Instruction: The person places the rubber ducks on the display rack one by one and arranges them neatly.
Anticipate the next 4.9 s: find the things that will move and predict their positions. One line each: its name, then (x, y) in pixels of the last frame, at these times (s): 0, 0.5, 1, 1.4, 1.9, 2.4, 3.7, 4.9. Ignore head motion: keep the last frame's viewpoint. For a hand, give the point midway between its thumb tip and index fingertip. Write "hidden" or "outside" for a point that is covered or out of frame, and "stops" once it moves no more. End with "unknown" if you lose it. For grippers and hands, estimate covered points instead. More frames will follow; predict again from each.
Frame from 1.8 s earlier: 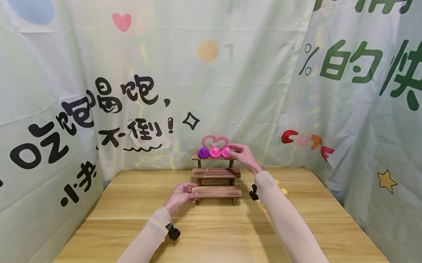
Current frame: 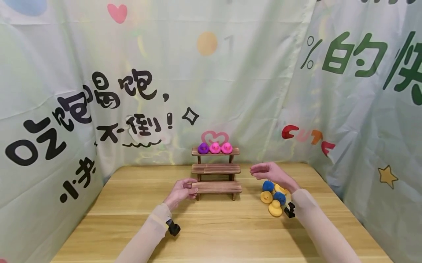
blue rubber duck: (280, 198) (280, 198) (280, 198) (280, 198) (280, 198) (279, 198) (275, 182) (255, 176)
right hand: (256, 173) (266, 179) (277, 188) (283, 193) (284, 197) (282, 198) (281, 181) (259, 174)

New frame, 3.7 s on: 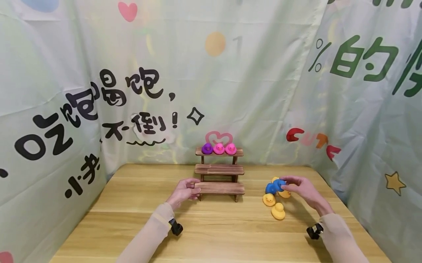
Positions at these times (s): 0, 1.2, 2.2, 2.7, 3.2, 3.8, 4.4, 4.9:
blue rubber duck: (280, 185) (259, 178) (245, 175) (239, 171) (233, 169) stops
right hand: (285, 184) (263, 176) (247, 174) (242, 170) (236, 167) stops

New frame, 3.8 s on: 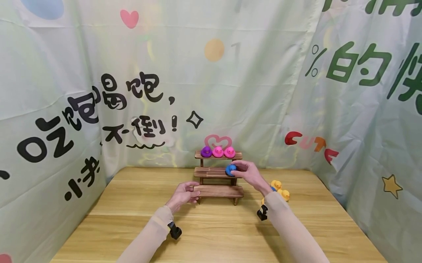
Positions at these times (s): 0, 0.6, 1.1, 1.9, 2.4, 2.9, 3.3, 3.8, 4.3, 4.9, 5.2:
right hand: (234, 169) (234, 169) (234, 169) (234, 169) (234, 169) (236, 168) (242, 168) (249, 173) (261, 178) (269, 184) (271, 184)

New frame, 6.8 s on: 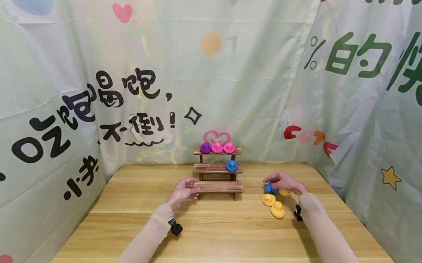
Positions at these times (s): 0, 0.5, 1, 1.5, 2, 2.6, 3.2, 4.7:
blue rubber duck: (270, 188) (272, 189) (269, 184) (264, 180) (256, 177) (250, 174) (248, 170) (222, 160)
right hand: (271, 186) (274, 189) (270, 182) (266, 180) (259, 175) (254, 173) (250, 169) (224, 159)

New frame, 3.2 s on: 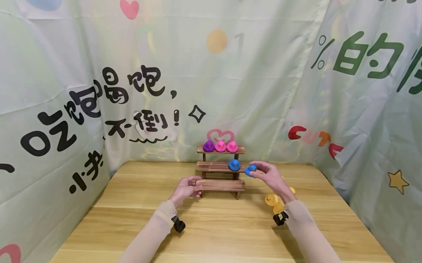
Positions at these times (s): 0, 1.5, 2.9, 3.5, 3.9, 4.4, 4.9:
blue rubber duck: (251, 170) (225, 158) (221, 164) stops
right hand: (253, 169) (227, 158) (223, 164) (223, 165) (223, 164) (226, 162) (236, 157)

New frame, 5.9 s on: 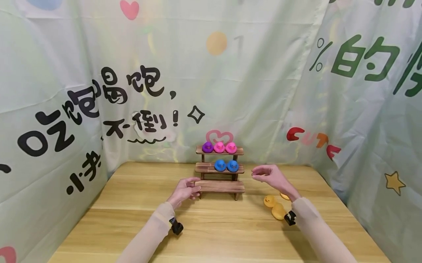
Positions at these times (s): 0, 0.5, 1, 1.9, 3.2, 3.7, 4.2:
yellow rubber duck: (270, 201) (270, 201) (270, 201) (269, 200) (264, 190) (257, 182) (248, 182)
right hand: (256, 175) (267, 185) (272, 197) (270, 198) (265, 187) (260, 180) (252, 180)

